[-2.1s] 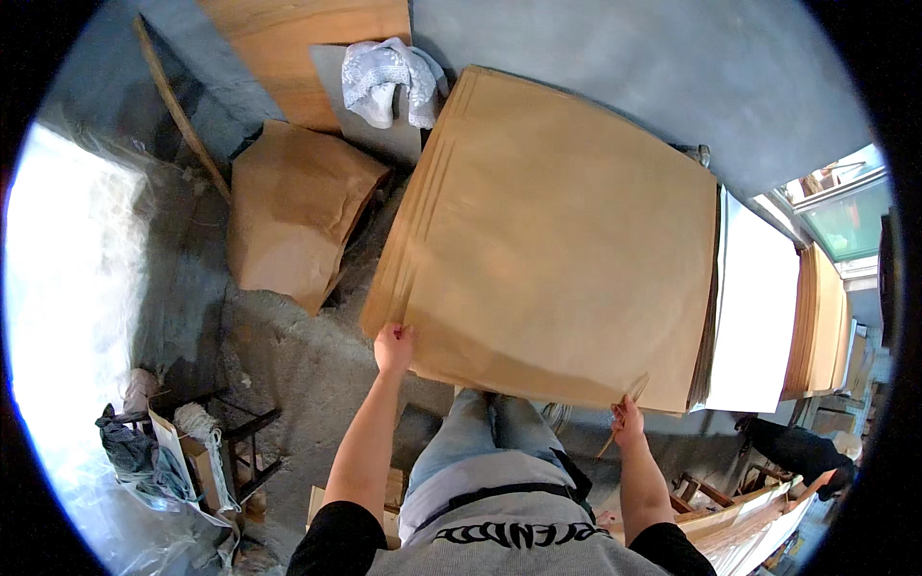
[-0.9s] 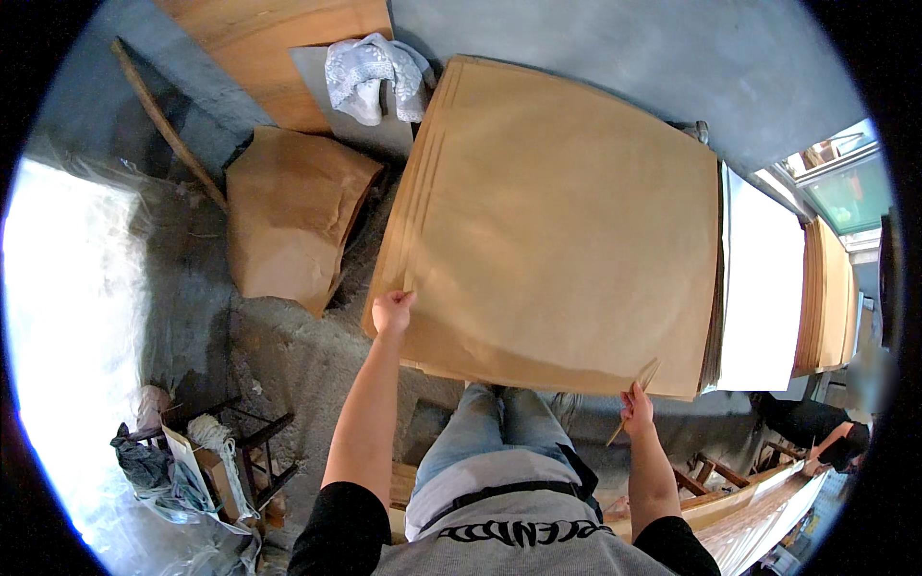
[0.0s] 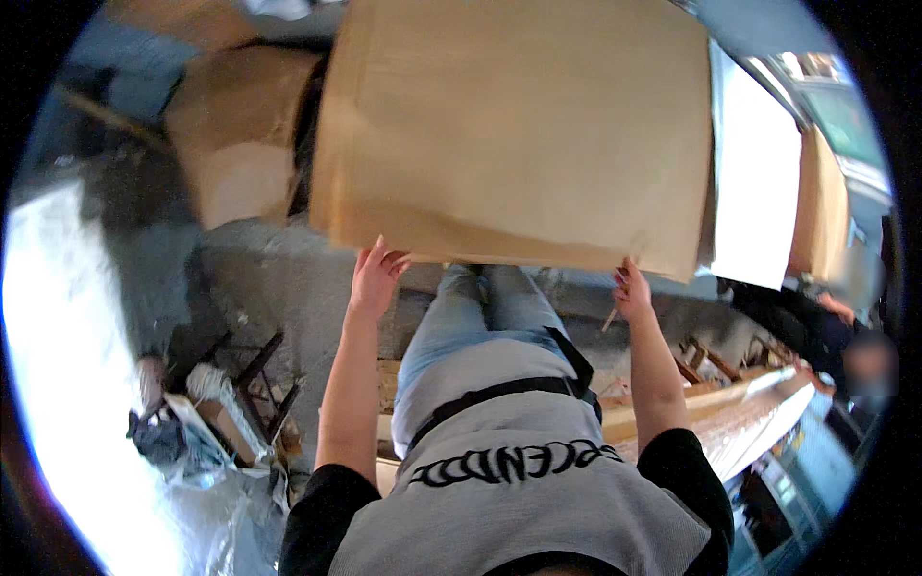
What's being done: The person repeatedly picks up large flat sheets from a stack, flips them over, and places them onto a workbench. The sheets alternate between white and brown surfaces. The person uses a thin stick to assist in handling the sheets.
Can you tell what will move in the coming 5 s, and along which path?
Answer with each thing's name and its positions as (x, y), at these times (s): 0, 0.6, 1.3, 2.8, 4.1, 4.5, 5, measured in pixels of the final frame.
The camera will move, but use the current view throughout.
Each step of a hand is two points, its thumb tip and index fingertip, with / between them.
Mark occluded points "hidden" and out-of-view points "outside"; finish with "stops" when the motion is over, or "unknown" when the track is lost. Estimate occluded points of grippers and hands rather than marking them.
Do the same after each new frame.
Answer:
thin wooden stick: (621, 294) (615, 282) (699, 294) (478, 189) (647, 265) (679, 277) (675, 285)
bunch of brown paper sheets: (521, 122) (547, 118) (540, 110) (477, 48) (335, 183) (363, 164) (368, 160)
large white paper sheet: (755, 173) (755, 173) (755, 173) (622, 191) (530, 105) (548, 120) (549, 128)
left hand: (379, 241)/(385, 236) (421, 227)/(427, 236) (394, 231)/(397, 239) (459, 241)/(462, 239) (428, 266)/(427, 265) (402, 256)/(407, 257) (400, 251)/(405, 254)
right hand: (630, 258)/(625, 264) (618, 261)/(610, 270) (694, 286)/(692, 288) (481, 197)/(488, 197) (667, 231)/(664, 239) (685, 247)/(682, 252) (685, 255)/(681, 259)

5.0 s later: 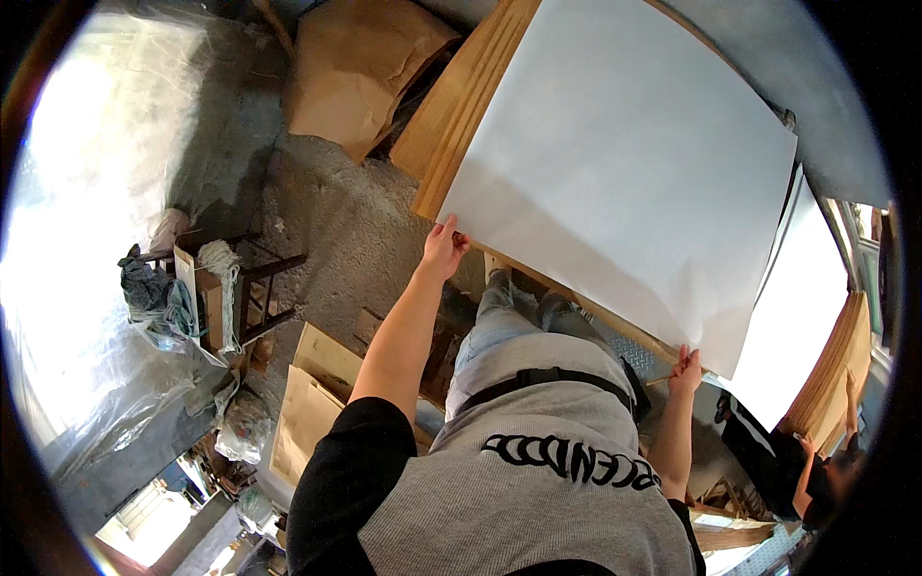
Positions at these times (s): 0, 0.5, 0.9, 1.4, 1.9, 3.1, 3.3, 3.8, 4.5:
thin wooden stick: (677, 374) (665, 394) (640, 367) (643, 367) (669, 387) (644, 391) (640, 385) (638, 364) (684, 387)
bunch of brown paper sheets: (464, 130) (449, 110) (448, 86) (451, 73) (447, 66) (464, 74) (476, 69) (539, 74) hidden
large white paper sheet: (627, 180) (635, 177) (637, 191) (637, 191) (640, 191) (627, 185) (632, 190) (647, 201) (725, 261)
left hand: (453, 217)/(455, 223) (437, 221)/(436, 231) (416, 217)/(418, 227) (408, 214)/(409, 224) (402, 210)/(404, 221) (431, 220)/(434, 235) (458, 230)/(461, 243) (453, 225)/(459, 238) (846, 117)/(806, 78)
right hand: (698, 351)/(693, 353) (695, 370)/(687, 374) (646, 346)/(636, 352) (655, 348)/(646, 352) (687, 376)/(682, 376) (669, 368)/(659, 366) (660, 363)/(650, 359) (637, 353)/(621, 353) (687, 374)/(674, 372)

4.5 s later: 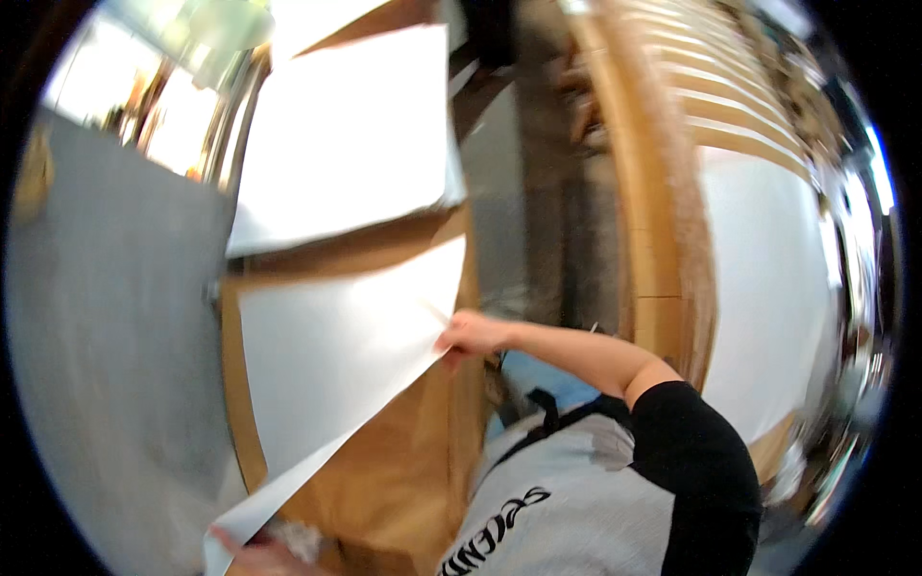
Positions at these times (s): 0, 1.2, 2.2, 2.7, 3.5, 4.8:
thin wooden stick: (452, 324) hidden (652, 451) stops
large white paper sheet: (339, 353) hidden (755, 308) (759, 297) (752, 297) (752, 334)

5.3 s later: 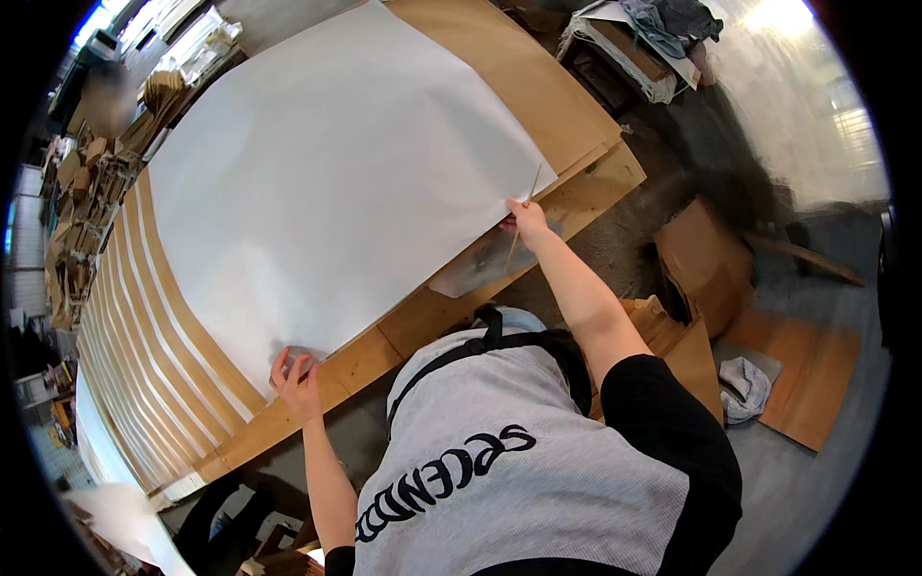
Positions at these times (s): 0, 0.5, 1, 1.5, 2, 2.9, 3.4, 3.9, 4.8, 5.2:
thin wooden stick: (524, 213) (535, 234) (481, 323) (413, 424) (600, 434) (678, 421) (670, 420) (670, 419) (678, 395) (682, 383)
bunch of brown paper sheets: (170, 295) (186, 304) (187, 333) (187, 333) hidden hidden hidden hidden hidden hidden
large white paper sheet: (339, 180) (327, 176) (274, 227) (274, 227) (274, 227) hidden hidden hidden hidden hidden
bunch of brown paper sheets: hidden hidden hidden (594, 438) (594, 438) (590, 440) (579, 443) (569, 443) (578, 433) (578, 425)
left hand: (314, 368)/(307, 360) (323, 371)/(314, 361) (322, 365)/(309, 358) outside (812, 440)/(812, 452) (713, 383)/(708, 383) (682, 334)/(682, 339) (670, 316)/(666, 323) (700, 355)/(698, 354) (699, 357)/(698, 356)
right hand: (509, 198)/(504, 206) (510, 204)/(514, 225) (368, 256)/(355, 254) (415, 437)/(420, 426) (601, 441)/(589, 435) (684, 416)/(687, 411) (675, 416)/(676, 413) (670, 422)/(673, 420) (682, 390)/(683, 388) (685, 378)/(684, 376)

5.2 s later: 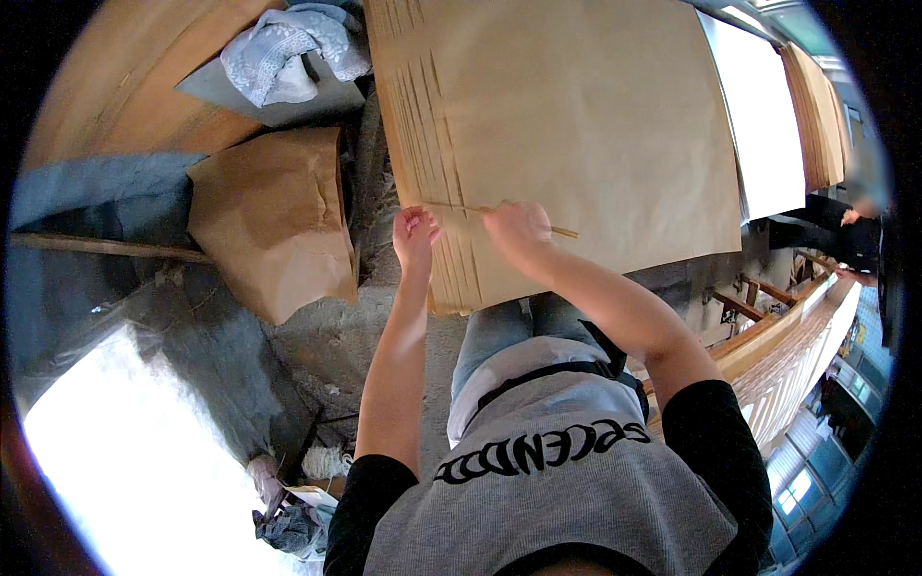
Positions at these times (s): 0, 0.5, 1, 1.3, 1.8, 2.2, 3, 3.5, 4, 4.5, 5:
thin wooden stick: (504, 217) (603, 229) (647, 280) (690, 272) (681, 251) (706, 255) (608, 255) (529, 253) (562, 225) (691, 228) (752, 233)
bunch of brown paper sheets: (562, 137) (572, 135) (543, 138) (535, 119) (516, 124) (534, 125) (549, 120) (563, 117) (551, 139) (536, 137) (523, 130)
left hand: (428, 215)/(423, 211) (454, 226)/(452, 218) (552, 267)/(556, 269) (536, 259)/(540, 264) (535, 276)/(531, 272) (543, 273)/(542, 276) (573, 274)/(578, 277) (571, 271)/(581, 277) (570, 277)/(576, 283) (545, 282)/(545, 285) (530, 282)/(527, 286)
right hand: (500, 228)/(490, 219) (602, 237)/(600, 237) (636, 288)/(633, 295) (696, 246)/(691, 259) (681, 241)/(679, 247) (696, 236)/(696, 243) (614, 256)/(608, 254) (514, 260)/(503, 259) (574, 225)/(568, 218) (705, 241)/(702, 237) (746, 225)/(744, 228)

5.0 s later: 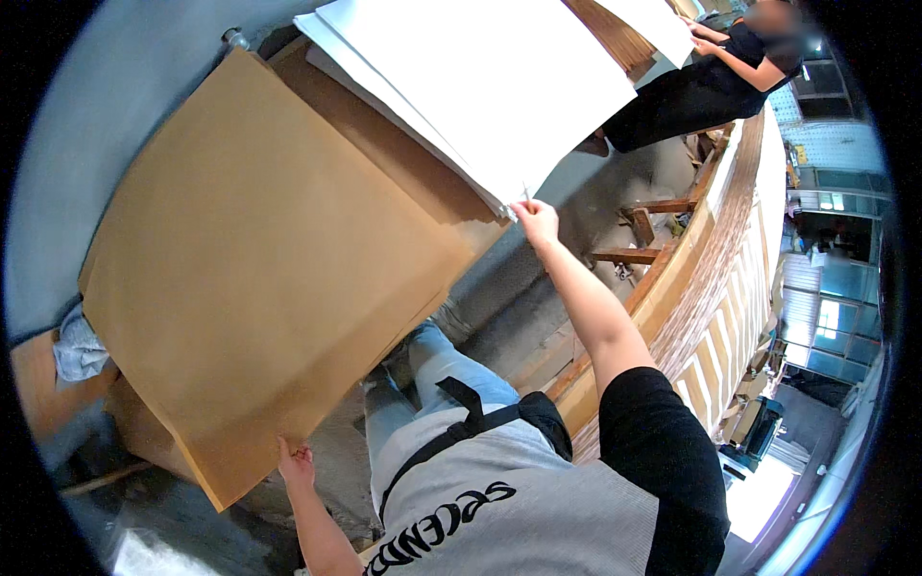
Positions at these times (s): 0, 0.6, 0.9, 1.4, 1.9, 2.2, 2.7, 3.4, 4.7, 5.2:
thin wooden stick: (530, 210) (515, 199) (516, 199) (529, 189) (560, 182) (496, 178) (266, 447) hidden hidden (483, 256)
bunch of brown paper sheets: (259, 266) (260, 272) (259, 264) (264, 266) (257, 261) (239, 279) (160, 306) (373, 317) (248, 463) (220, 434)
large white paper sheet: (483, 86) (483, 86) (486, 83) (479, 75) (481, 62) (451, 63) (242, 412) (184, 393) (259, 293) (243, 341)
left hand: (279, 436)/(288, 435) (276, 450)/(285, 448) (280, 448)/(288, 446) (282, 445)/(292, 443) (288, 438)/(297, 435) (302, 429)/(310, 423) (316, 411)/(329, 401) (320, 417)/(329, 410) (340, 438)/(339, 435) (297, 455)/(305, 449)
right hand: (512, 209)/(516, 211) (509, 207)/(511, 204) (511, 206)/(513, 203) (519, 198)/(520, 197) (547, 148)/(548, 144) (487, 141)/(482, 152) (257, 454)/(257, 444) (299, 422)/(302, 417) (425, 215)/(425, 213) (464, 240)/(466, 242)

